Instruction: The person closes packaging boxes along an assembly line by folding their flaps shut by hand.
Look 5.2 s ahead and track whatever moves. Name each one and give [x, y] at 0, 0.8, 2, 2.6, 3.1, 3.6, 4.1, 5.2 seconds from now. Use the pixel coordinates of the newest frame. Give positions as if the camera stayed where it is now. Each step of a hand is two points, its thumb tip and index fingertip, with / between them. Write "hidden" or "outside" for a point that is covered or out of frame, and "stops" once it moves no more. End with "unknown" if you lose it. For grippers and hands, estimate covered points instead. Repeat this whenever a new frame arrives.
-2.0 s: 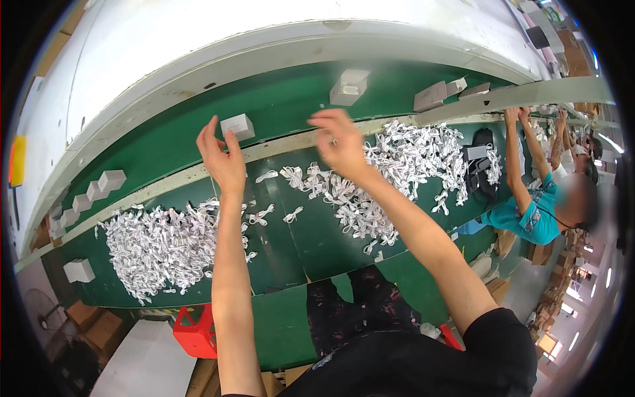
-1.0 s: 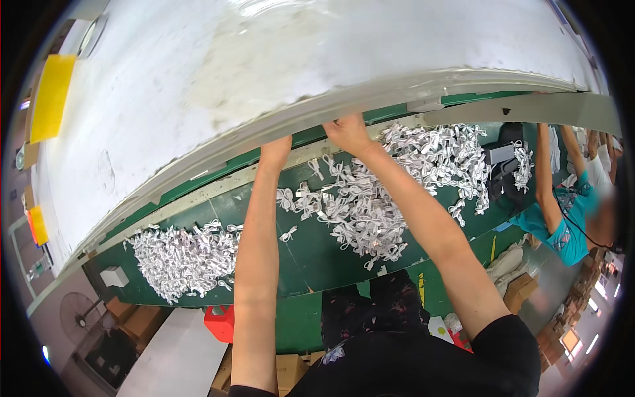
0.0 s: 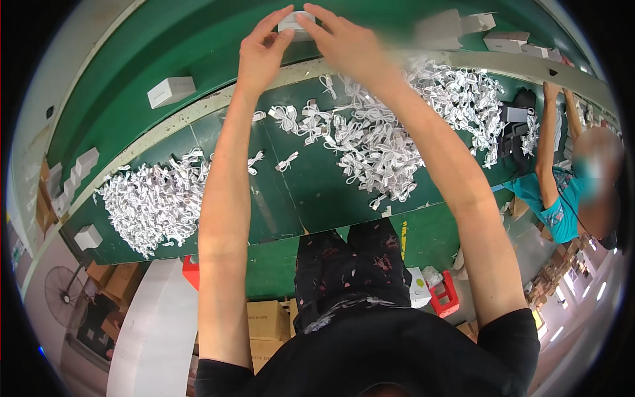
small white box: [297, 25] [271, 22] [203, 44] stops
small white box: [438, 30] [436, 29] [357, 34] [344, 36] [326, 35] [312, 43] [305, 43] hidden
left hand: [290, 30]/[290, 8] [251, 32]/outside [337, 33]/[340, 16] [332, 54]/[337, 21] [317, 48]/[319, 23] [305, 53]/[302, 29] [303, 62]/[296, 31] [223, 63]/[212, 42]
right hand: [319, 38]/[303, 18] [438, 43]/[445, 36] [375, 44]/[367, 33] [347, 48]/[345, 29] [336, 51]/[328, 34] [328, 70]/[315, 43] [313, 62]/[306, 34] [320, 37]/[317, 13]

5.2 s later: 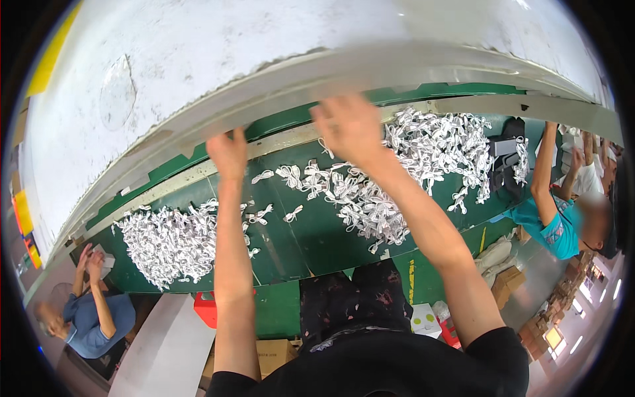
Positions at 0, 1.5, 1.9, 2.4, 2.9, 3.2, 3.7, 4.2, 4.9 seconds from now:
small white box: hidden [276, 118] [252, 125] [258, 115] [227, 128] [210, 137] [182, 152] stops
small white box: [458, 79] [458, 79] [458, 79] [458, 79] [387, 88] [342, 98] [326, 102] [309, 106] [219, 131]
left hand: [240, 124]/[229, 105] [309, 108]/[307, 86] [291, 107]/[290, 91] [275, 107]/[275, 102] [341, 93]/[344, 92] [341, 87]/[340, 85] [324, 113]/[321, 91] [310, 106]/[308, 97] [330, 95]/[327, 78]
right hand: [319, 109]/[315, 89] [319, 107]/[311, 85] [301, 106]/[292, 91] [299, 117]/[291, 111] [361, 76]/[360, 73] [350, 89]/[349, 84] [342, 106]/[333, 90] [338, 114]/[318, 98] [404, 79]/[401, 66]

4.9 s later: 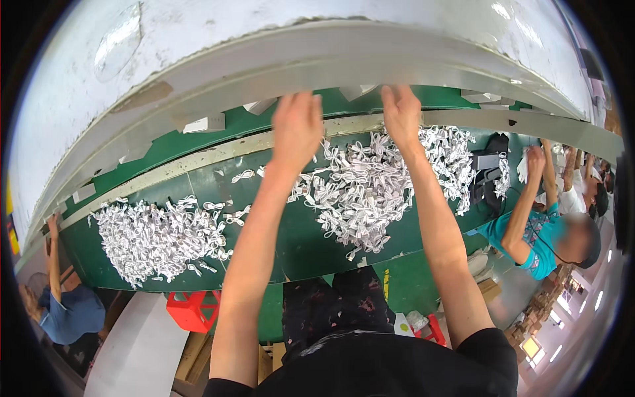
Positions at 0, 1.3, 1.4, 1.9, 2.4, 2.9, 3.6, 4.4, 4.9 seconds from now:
small white box: [359, 91] [308, 113] [307, 112] [281, 108] [271, 113] [153, 158] stops
left hand: [309, 99]/[307, 82] [297, 124]/[299, 105] [298, 128]/[300, 103] [289, 117]/[288, 95] [273, 123]/[274, 99] [322, 79]/[315, 69] [315, 86]/[309, 80] [318, 101]/[315, 101] [300, 103]/[298, 98]
right hand: [384, 87]/[382, 74] [324, 117]/[315, 106] [322, 120]/[313, 107] [302, 119]/[293, 103] [313, 129]/[287, 110] [352, 72]/[349, 67] [330, 88]/[333, 82] [322, 88]/[328, 77] [319, 103]/[322, 94]

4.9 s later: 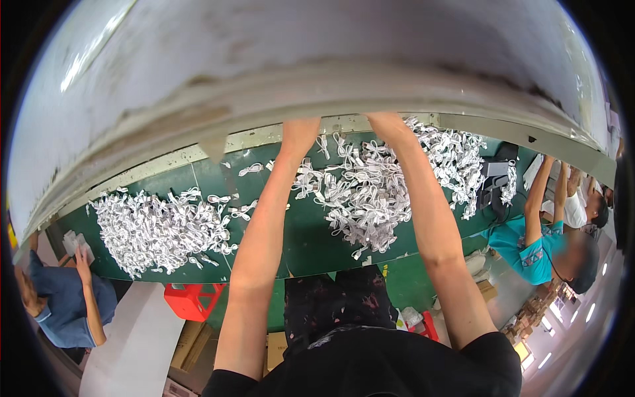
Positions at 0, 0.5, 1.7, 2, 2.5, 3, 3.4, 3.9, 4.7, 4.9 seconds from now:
small white box: hidden hidden [269, 119] [247, 117] [122, 166] stops
small white box: hidden hidden [386, 93] [386, 93] [366, 91] [326, 98] [312, 105] [296, 115] [270, 116] [262, 116]
left hand: [322, 95]/[319, 90] [300, 98]/[303, 94] [288, 110]/[290, 93] [270, 110]/[257, 88] [327, 94]/[322, 74] [305, 88]/[304, 82] [301, 92]/[298, 89] [282, 110]/[284, 99] [278, 116]/[275, 102] [270, 115]/[270, 104]
right hand: [344, 98]/[346, 88] [340, 101]/[334, 90] [320, 123]/[292, 102] [370, 105]/[366, 92] [388, 93]/[388, 82] [339, 99]/[335, 91] [327, 90]/[328, 87] [321, 104]/[312, 96] [291, 114]/[287, 96] [287, 115]/[286, 103]

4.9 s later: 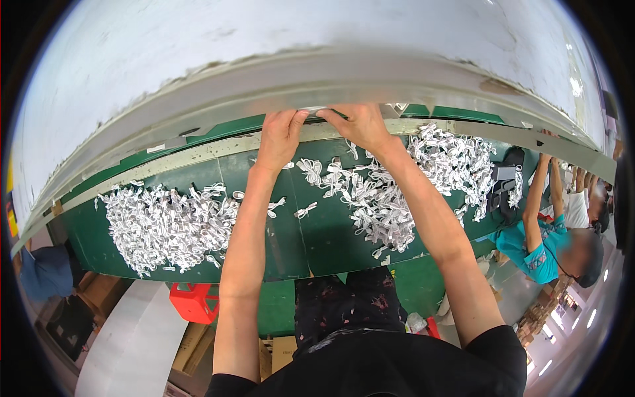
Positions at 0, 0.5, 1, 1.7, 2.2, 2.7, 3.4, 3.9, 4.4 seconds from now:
small white box: [313, 110] hidden hidden [203, 124] stops
small white box: hidden hidden hidden [356, 111] [343, 102] [338, 107] [321, 105] [310, 106] [301, 106]
left hand: [304, 114]/[303, 104] [292, 110]/[289, 108] [282, 120]/[278, 108] [332, 125]/[322, 99] [338, 93]/[338, 89] [329, 117]/[335, 99] [312, 112]/[314, 91] [303, 119]/[302, 88] [293, 121]/[295, 91]
right hand: [322, 114]/[322, 103] [310, 111]/[310, 102] [306, 116]/[295, 105] [396, 91]/[393, 80] [347, 100]/[350, 87] [355, 112]/[346, 101] [348, 119]/[326, 98] [328, 119]/[309, 102] [319, 121]/[292, 119]

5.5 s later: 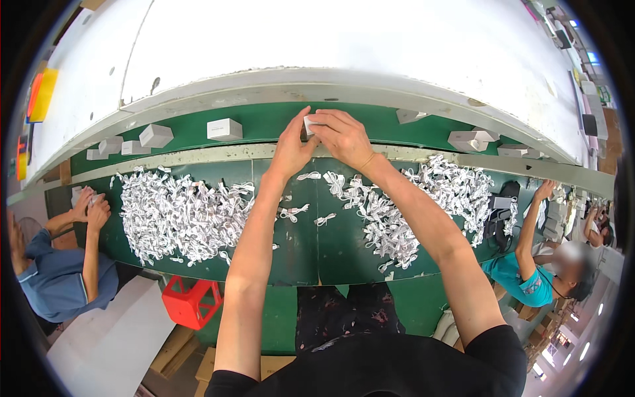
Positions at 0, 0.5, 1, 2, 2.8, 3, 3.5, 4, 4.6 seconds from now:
small white box: [468, 141] [468, 141] hidden hidden hidden hidden hidden hidden [430, 128]
left hand: [317, 135]/[310, 107] [305, 134]/[298, 108] [348, 121]/[345, 111] [334, 130]/[332, 125] [325, 130]/[323, 126] [305, 127]/[299, 124] [393, 126]/[388, 121] [372, 114]/[370, 112] [367, 137]/[367, 120]
right hand: [322, 134]/[315, 125] [317, 141]/[301, 129] [423, 115]/[419, 116] [405, 122]/[399, 116] [368, 137]/[364, 131] [415, 144]/[414, 133] [424, 127]/[419, 126] [393, 118]/[393, 114] [379, 139]/[379, 124]

